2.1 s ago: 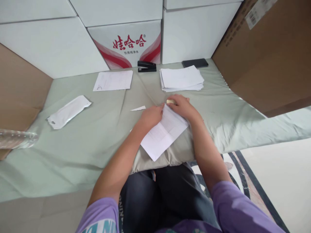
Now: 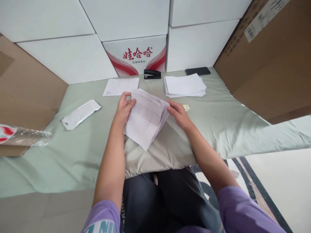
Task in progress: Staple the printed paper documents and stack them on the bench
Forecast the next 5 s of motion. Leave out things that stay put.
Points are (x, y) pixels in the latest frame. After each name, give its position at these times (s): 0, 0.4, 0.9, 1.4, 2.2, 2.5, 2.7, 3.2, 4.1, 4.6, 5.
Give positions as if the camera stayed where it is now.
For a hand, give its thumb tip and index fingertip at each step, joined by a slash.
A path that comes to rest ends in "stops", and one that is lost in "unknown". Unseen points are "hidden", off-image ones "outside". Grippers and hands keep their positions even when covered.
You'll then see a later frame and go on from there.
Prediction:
white paper set with blank back: (163, 120) (161, 116) (160, 116) (147, 117) (151, 110) (152, 109) (152, 104) (155, 95) (145, 116) (145, 116) (151, 105)
thin printed form sheets: (145, 118) (139, 117) (138, 118) (125, 121) (124, 120) (136, 121) (143, 121) (144, 125) hidden hidden (119, 87)
left hand: (136, 99)/(131, 97) (127, 98)/(126, 97) (123, 97)/(125, 95) (108, 95)/(116, 94) (110, 93)/(121, 99) unknown
right hand: (166, 105)/(159, 106) (166, 102)/(159, 104) (165, 102)/(159, 104) (158, 108)/(156, 105) (168, 99)/(163, 98) (168, 98)/(163, 98) (168, 98)/(164, 99) (170, 98)/(167, 99) (155, 113)/(155, 111) (155, 112)/(155, 110) (167, 103)/(166, 100)

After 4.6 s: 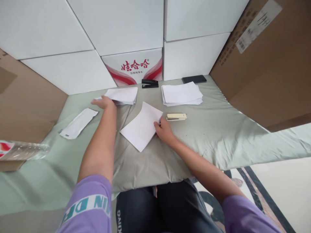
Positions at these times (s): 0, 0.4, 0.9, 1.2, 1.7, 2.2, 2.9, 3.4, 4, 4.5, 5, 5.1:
cream stapler: (176, 116) (176, 116) (176, 116) (176, 116) (176, 116) (176, 116) (176, 116) (176, 116) (176, 116) (169, 122) (168, 123) (167, 122)
white paper set with blank back: (142, 126) (148, 115) (146, 124) (141, 117) (143, 123) (142, 122) (148, 143) (163, 146) (170, 143) (172, 144) stops
right hand: (152, 122)/(153, 119) (163, 113)/(163, 109) (163, 112)/(161, 115) (159, 117)/(157, 117) (161, 121)/(161, 123) (160, 119)/(160, 123) (160, 126)/(158, 131) (167, 126)/(167, 129) (175, 126)/(175, 127) (177, 121)/(179, 125) (178, 110)/(176, 114) (176, 110)/(175, 114)

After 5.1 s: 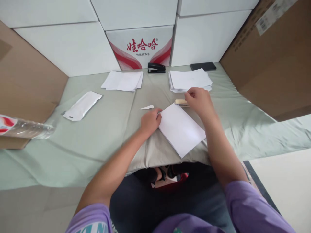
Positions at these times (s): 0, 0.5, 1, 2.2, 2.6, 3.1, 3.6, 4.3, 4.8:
left hand: (159, 114)/(161, 111) (160, 116)/(162, 112) (162, 118)/(163, 114) (163, 118)/(164, 115) stops
right hand: (187, 95)/(185, 99) (176, 93)/(175, 94) (175, 94)/(175, 94) (171, 94)/(172, 95) (172, 94)/(173, 96) (178, 102)/(177, 103) (178, 101)/(176, 103) stops

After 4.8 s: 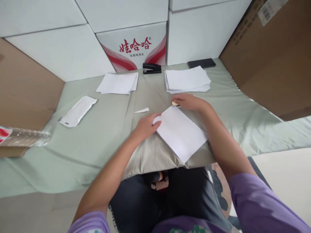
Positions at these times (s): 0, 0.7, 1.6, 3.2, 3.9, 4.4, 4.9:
cream stapler: (176, 104) (177, 104) (179, 104) hidden (189, 100) (189, 100) (178, 103)
left hand: (160, 121)/(161, 115) (159, 119)/(160, 114) (177, 106)/(172, 104) unknown

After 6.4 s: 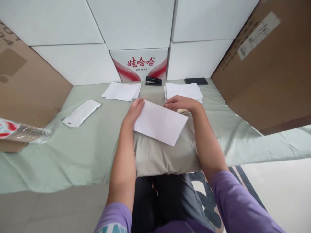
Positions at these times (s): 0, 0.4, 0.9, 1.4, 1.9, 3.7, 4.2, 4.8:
white paper set with blank back: (159, 122) (150, 105) (148, 94) (185, 90) stops
right hand: (165, 106)/(166, 110) (164, 106)/(164, 106) (166, 94)/(164, 94) (197, 95)/(196, 91) (197, 93)/(196, 89) (130, 120)/(130, 113) (129, 120)/(130, 114) (132, 112)/(131, 109)

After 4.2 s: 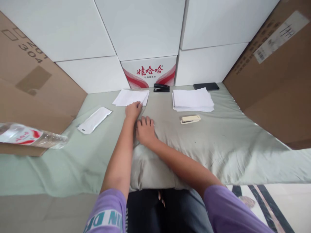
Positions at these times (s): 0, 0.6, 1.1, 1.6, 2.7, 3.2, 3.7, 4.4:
thin printed form sheets: (131, 97) (132, 99) (145, 113) (169, 94) (166, 92) (166, 92) (163, 95) (167, 122)
paper document with handwritten mark: hidden (132, 97) (132, 97) (132, 97) hidden (129, 103) (130, 99) (129, 102)
left hand: (142, 105)/(142, 105) (130, 99)/(131, 102) (143, 102)/(143, 106) (144, 106)/(141, 100) unknown
right hand: (137, 128)/(138, 122) (140, 120)/(139, 117) (152, 106)/(151, 105) (177, 90)/(175, 85) (178, 90)/(175, 85) (177, 90)/(174, 85) (172, 90)/(168, 87) (184, 110)/(181, 108)

